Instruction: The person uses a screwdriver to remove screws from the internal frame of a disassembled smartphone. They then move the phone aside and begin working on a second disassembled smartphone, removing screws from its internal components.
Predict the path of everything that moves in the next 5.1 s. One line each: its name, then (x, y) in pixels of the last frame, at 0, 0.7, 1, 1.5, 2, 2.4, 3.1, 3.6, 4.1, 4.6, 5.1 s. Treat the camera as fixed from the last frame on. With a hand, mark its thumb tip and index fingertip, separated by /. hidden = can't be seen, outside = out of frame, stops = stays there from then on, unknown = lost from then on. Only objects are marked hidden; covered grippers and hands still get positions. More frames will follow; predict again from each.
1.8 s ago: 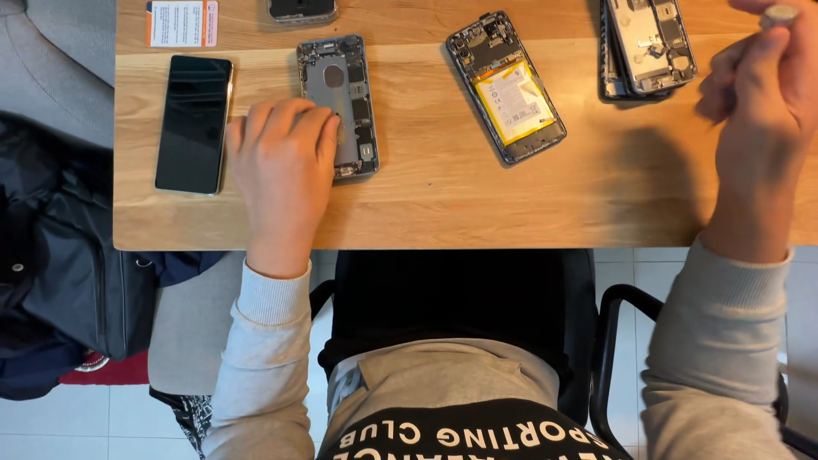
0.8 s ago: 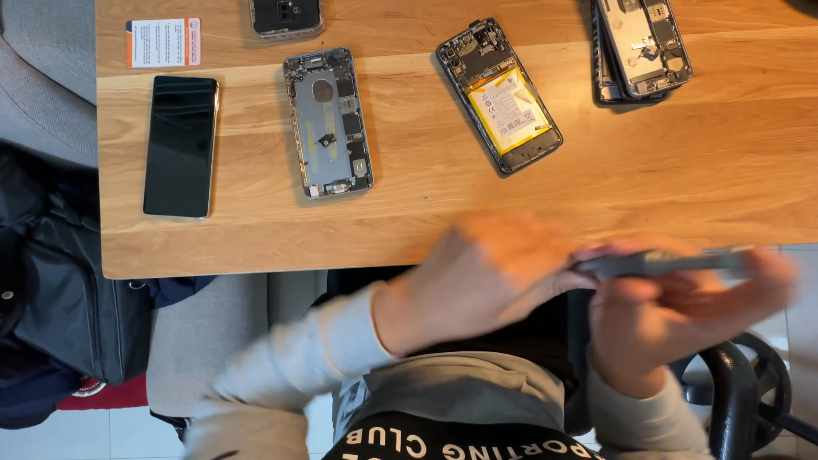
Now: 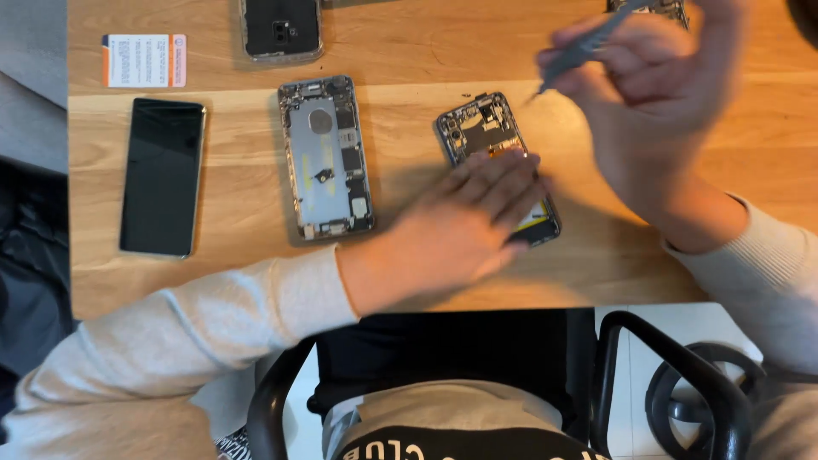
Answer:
gray precision screwdriver: (585, 46) (537, 53) (539, 57) (539, 58) (532, 72) (538, 53) (538, 50) (530, 62) stops
opened smartphone with yellow-edged battery: (497, 172) (481, 151) (479, 149) (478, 149) (475, 149) (479, 155) (484, 161) stops
left hand: (530, 251)/(547, 181) (498, 234)/(524, 198) (496, 231)/(524, 196) (498, 230)/(524, 198) (498, 227)/(522, 196) (497, 233)/(524, 199) (502, 244)/(528, 204) (505, 245)/(527, 203) (506, 249)/(499, 205) (484, 213)/(476, 202) (480, 205)/(477, 203)
right hand: (560, 68)/outside (517, 68)/(570, 17) (520, 74)/(568, 18) (517, 77)/(562, 16) (517, 94)/(558, 45) (525, 67)/(573, 25) (523, 72)/(583, 16) (529, 65)/(565, 38) (529, 68)/(574, 29) (516, 87)/(565, 45) (536, 63)/(572, 34)

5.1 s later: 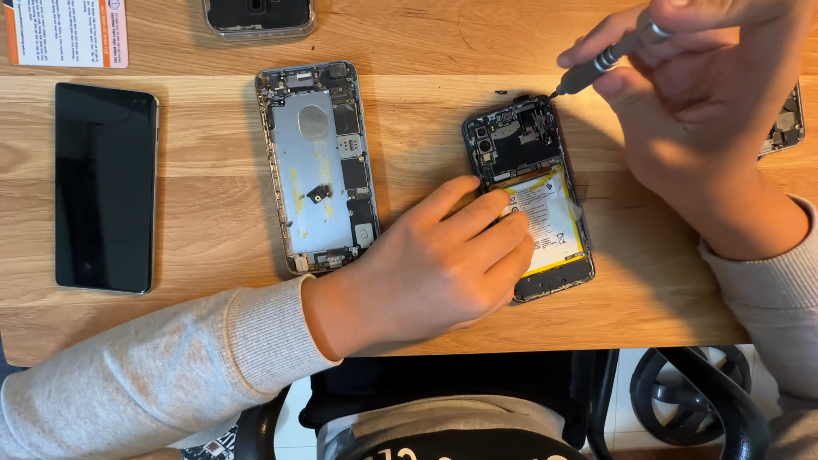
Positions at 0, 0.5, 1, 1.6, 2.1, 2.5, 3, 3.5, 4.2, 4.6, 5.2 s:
gray precision screwdriver: (606, 59) (605, 65) (610, 53) (610, 55) (608, 63) (609, 54) (617, 60) (612, 62) (595, 77) (605, 60) (608, 59)
left hand: (518, 246)/(513, 241) (521, 243)/(515, 239) (519, 240)/(512, 240) (520, 240)/(512, 242) (521, 238)/(512, 240) (519, 239)/(512, 241) (523, 237)/(513, 232) (516, 240)/(498, 239) (515, 238)/(502, 235) stops
right hand: (601, 57)/(680, 25) (576, 77)/(675, 42) (595, 62)/(684, 32) (597, 71)/(678, 30) (599, 65)/(680, 36) (580, 74)/(676, 30) (587, 73)/(687, 45) (580, 67)/(683, 40) (590, 84)/(652, 56) (577, 68)/(668, 40) (580, 65)/(673, 40)

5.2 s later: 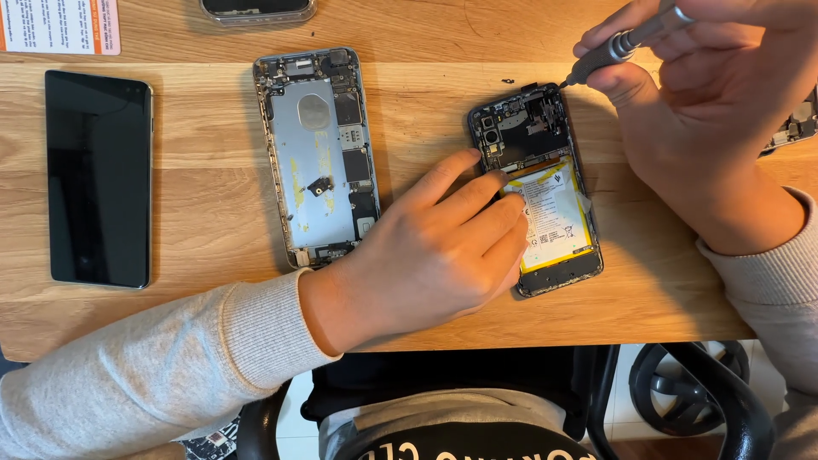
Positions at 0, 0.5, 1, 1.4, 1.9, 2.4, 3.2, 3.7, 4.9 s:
left hand: (524, 227)/(506, 225) (522, 227)/(507, 224) (524, 228)/(506, 224) (522, 226)/(507, 223) (524, 228)/(510, 221) (519, 228)/(512, 217) (514, 211)/(517, 213) stops
right hand: (592, 52)/(694, 24) (590, 51)/(674, 17) (595, 50)/(688, 12) (587, 68)/(693, 32) (616, 51)/(695, 28) (590, 43)/(678, 34) (615, 44)/(665, 35) (587, 61)/(663, 37) (613, 44)/(615, 44)

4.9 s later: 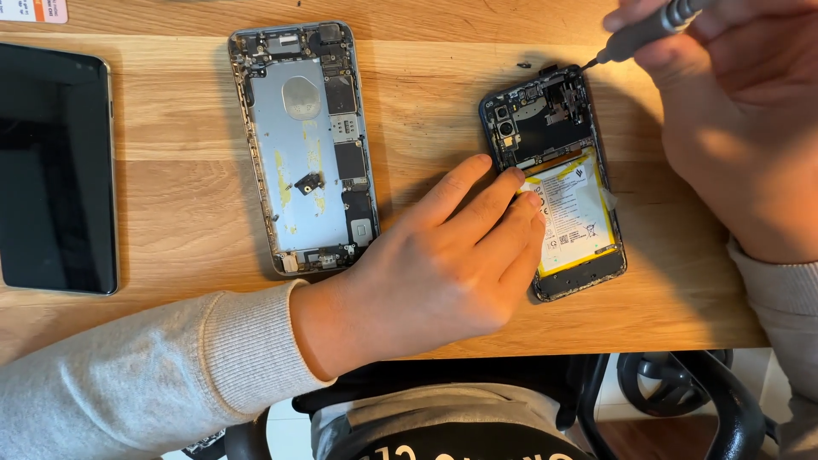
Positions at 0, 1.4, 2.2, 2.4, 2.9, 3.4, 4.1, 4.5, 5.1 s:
gray precision screwdriver: (665, 22) (689, 95) (657, 42) (661, 36) (643, 56) (634, 57) (631, 60) (635, 53) (626, 79)
left hand: (529, 224)/(531, 216) (521, 170)/(507, 195) (215, 176)/(259, 207) (280, 132)/(262, 198) (502, 198)/(516, 210) (511, 253)/(540, 255) (523, 244)/(531, 259) (523, 248)/(532, 262) (518, 240)/(517, 265)
right hand: (646, 28)/(650, 29) (648, 118)/(658, 78) (622, 51)/(709, 5) (624, 46)/(698, 0) (605, 70)/(724, 21) (598, 78)/(710, 33) (612, 80)/(694, 30) (588, 71)/(677, 23) (594, 92)/(679, 46)

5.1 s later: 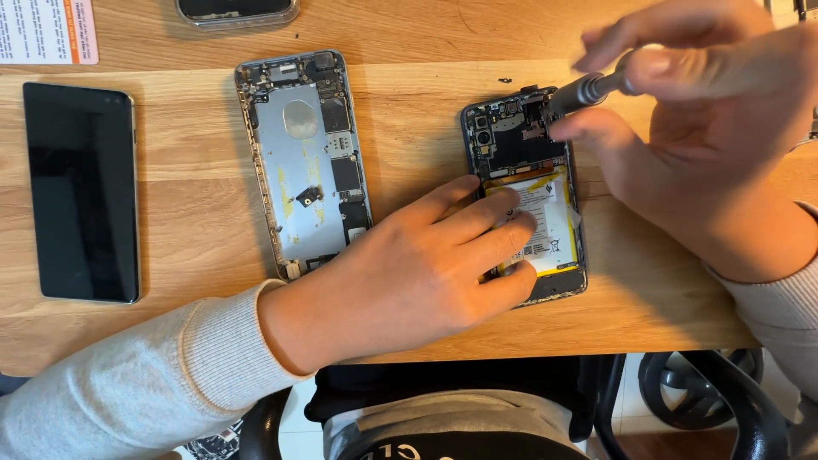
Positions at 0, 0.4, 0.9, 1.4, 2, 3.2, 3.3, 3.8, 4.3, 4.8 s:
gray precision screwdriver: (593, 88) (602, 70) (608, 65) (608, 69) (612, 59) (636, 131) (642, 123) (623, 75) (619, 90) (621, 89)
left hand: (504, 242)/(504, 266) (508, 243)/(504, 270) (512, 242)/(506, 268) (512, 243)/(506, 268) (514, 244)/(512, 268) (524, 222)/(507, 200) (515, 217)/(501, 206) (297, 150)/(281, 159) (309, 146)/(281, 143) (517, 277)/(494, 260)
right hand: (569, 101)/(632, 57) (582, 84)/(676, 37) (577, 85)/(692, 38) (581, 93)/(685, 41) (571, 85)/(678, 35) (599, 176)/(720, 45) (601, 168)/(622, 102) (585, 112)/(677, 39) (597, 114)/(687, 60) (615, 94)/(687, 47)

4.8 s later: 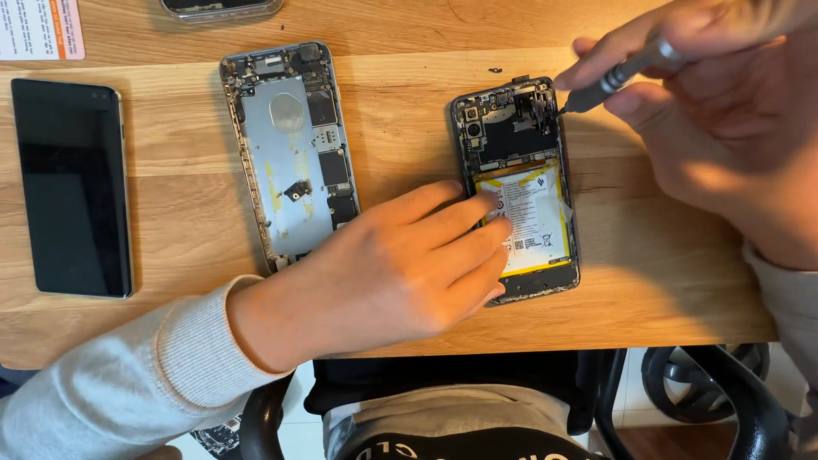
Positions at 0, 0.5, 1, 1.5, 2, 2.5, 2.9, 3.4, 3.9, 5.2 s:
gray precision screwdriver: (616, 79) (612, 80) (616, 79) (620, 70) (618, 75) (619, 75) (612, 96) (620, 82) (648, 65) (608, 90)
left hand: (509, 273)/(487, 256) (503, 262)/(486, 258) (500, 255)/(487, 257) (498, 253)/(488, 256) (501, 255)/(489, 256) (498, 252)/(491, 256) (497, 250)/(491, 254) (497, 252)/(492, 255) (498, 249)/(490, 255) (307, 135)/(284, 176)
right hand: (611, 85)/(683, 34) (595, 104)/(672, 41) (585, 118)/(683, 43) (591, 110)/(685, 34) (605, 87)/(687, 32) (595, 105)/(683, 39) (605, 99)/(678, 55) (603, 102)/(685, 47) (608, 87)/(721, 28) (580, 113)/(671, 56)

